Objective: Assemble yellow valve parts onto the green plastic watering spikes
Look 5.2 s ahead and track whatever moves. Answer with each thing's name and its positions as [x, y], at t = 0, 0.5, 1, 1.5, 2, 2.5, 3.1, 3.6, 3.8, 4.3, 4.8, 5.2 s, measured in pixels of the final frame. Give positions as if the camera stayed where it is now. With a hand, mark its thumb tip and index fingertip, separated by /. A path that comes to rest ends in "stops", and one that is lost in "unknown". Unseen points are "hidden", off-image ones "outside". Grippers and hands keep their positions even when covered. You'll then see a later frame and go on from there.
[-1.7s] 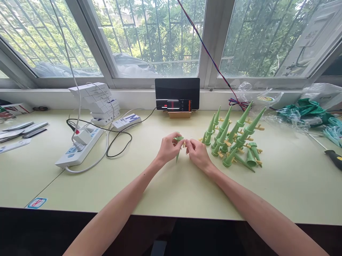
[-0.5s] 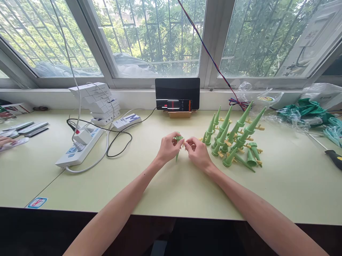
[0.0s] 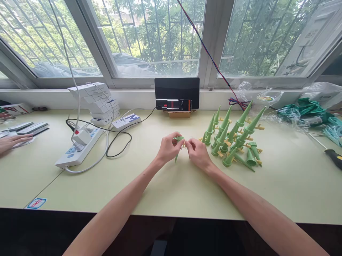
small yellow valve: [184, 145] [184, 145] [184, 145] [185, 145] [185, 145] [184, 144] [184, 143] [184, 143] [184, 142] [182, 138] stops
left hand: [185, 140]/[183, 141] [186, 140]/[182, 141] [186, 141]/[183, 141] [186, 140]/[184, 141] [187, 140]/[184, 140] [185, 137]/[183, 141] [185, 137]/[183, 142] [185, 137]/[183, 142] [184, 135]/[182, 141] [180, 133]/[179, 141] [180, 135]/[179, 141] [179, 136]/[179, 141]
right hand: [186, 141]/[188, 149] [185, 141]/[187, 149] [187, 141]/[188, 149] [188, 139]/[191, 151] [188, 138]/[189, 150] [185, 140]/[188, 149] [185, 141]/[188, 149] [184, 141]/[187, 149] [185, 139]/[186, 146] [186, 140]/[186, 143] [180, 147]/[180, 144] [181, 145]/[181, 144]

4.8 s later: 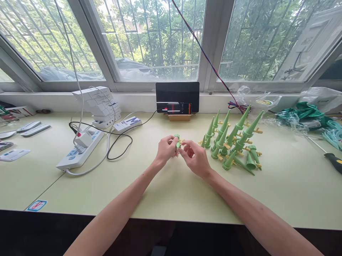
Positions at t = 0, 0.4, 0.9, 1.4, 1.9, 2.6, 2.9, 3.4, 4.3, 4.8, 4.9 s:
green plastic watering spike: [178, 145] [180, 145] [183, 144] [184, 146] [188, 151] [191, 151] stops
left hand: [181, 138]/[179, 144] [179, 139]/[179, 144] [182, 140]/[181, 145] [183, 141]/[182, 146] [183, 141]/[182, 145] [183, 141]/[182, 145] [182, 141]/[181, 146] [178, 141]/[177, 144] [177, 146]/[176, 145] stops
right hand: [180, 150]/[180, 147] [181, 148]/[181, 147] [187, 144]/[186, 145] [190, 142]/[189, 145] [193, 143]/[194, 149] [196, 142]/[196, 148] [197, 142]/[196, 146] [195, 142]/[194, 143] [193, 142]/[193, 143] stops

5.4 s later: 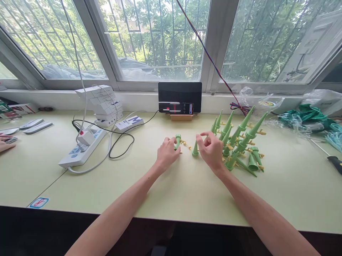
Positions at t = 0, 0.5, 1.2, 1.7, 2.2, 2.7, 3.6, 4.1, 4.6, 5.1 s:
green plastic watering spike: [196, 149] [196, 149] [200, 152] [203, 147] stops
green plastic watering spike: [178, 143] [178, 143] [178, 143] [178, 143] [177, 141] [182, 137] [188, 140] [189, 139] [182, 133] [183, 134]
left hand: [179, 147]/[177, 146] [178, 148]/[177, 146] [178, 148]/[177, 146] [178, 148]/[177, 146] [179, 141]/[179, 139] [185, 141]/[183, 137] [185, 138]/[185, 139] [189, 141]/[186, 140] [184, 136]/[180, 136] [184, 136]/[180, 136]
right hand: [197, 136]/[199, 138] [196, 138]/[198, 146] [203, 138]/[205, 147] [200, 137]/[201, 137] [181, 151]/[181, 158] [184, 147]/[185, 153] [184, 146]/[186, 152] [184, 146]/[185, 152] [182, 154]/[178, 153] [181, 158]/[176, 155]

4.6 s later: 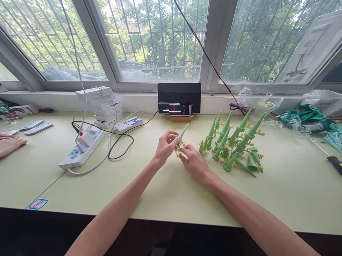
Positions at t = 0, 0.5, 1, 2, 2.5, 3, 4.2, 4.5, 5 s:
small yellow valve: [180, 154] [179, 154] [178, 155] [180, 155] [180, 155] [180, 154] [184, 152] [185, 151] [184, 145]
right hand: [181, 155]/[177, 154] [180, 159]/[176, 156] [181, 159]/[177, 160] [184, 159]/[180, 159] [183, 158]/[179, 158] [182, 157]/[179, 159] [180, 153]/[178, 155] [181, 152]/[178, 153] [186, 147]/[183, 144]

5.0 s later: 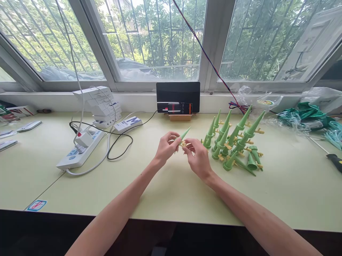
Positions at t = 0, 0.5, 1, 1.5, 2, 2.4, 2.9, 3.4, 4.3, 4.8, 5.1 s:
left hand: [184, 137]/[181, 139] [183, 139]/[182, 139] [184, 140]/[181, 141] [185, 141]/[182, 143] [185, 141]/[182, 143] [184, 137]/[180, 142] [183, 138]/[183, 140] [183, 139]/[179, 144] [185, 141]/[180, 146] stops
right hand: [185, 147]/[182, 143] [186, 145]/[185, 143] [186, 146]/[186, 144] [185, 146]/[186, 143] [186, 146]/[187, 143] [185, 145]/[187, 141] [187, 143]/[186, 147] [185, 145]/[185, 153] stops

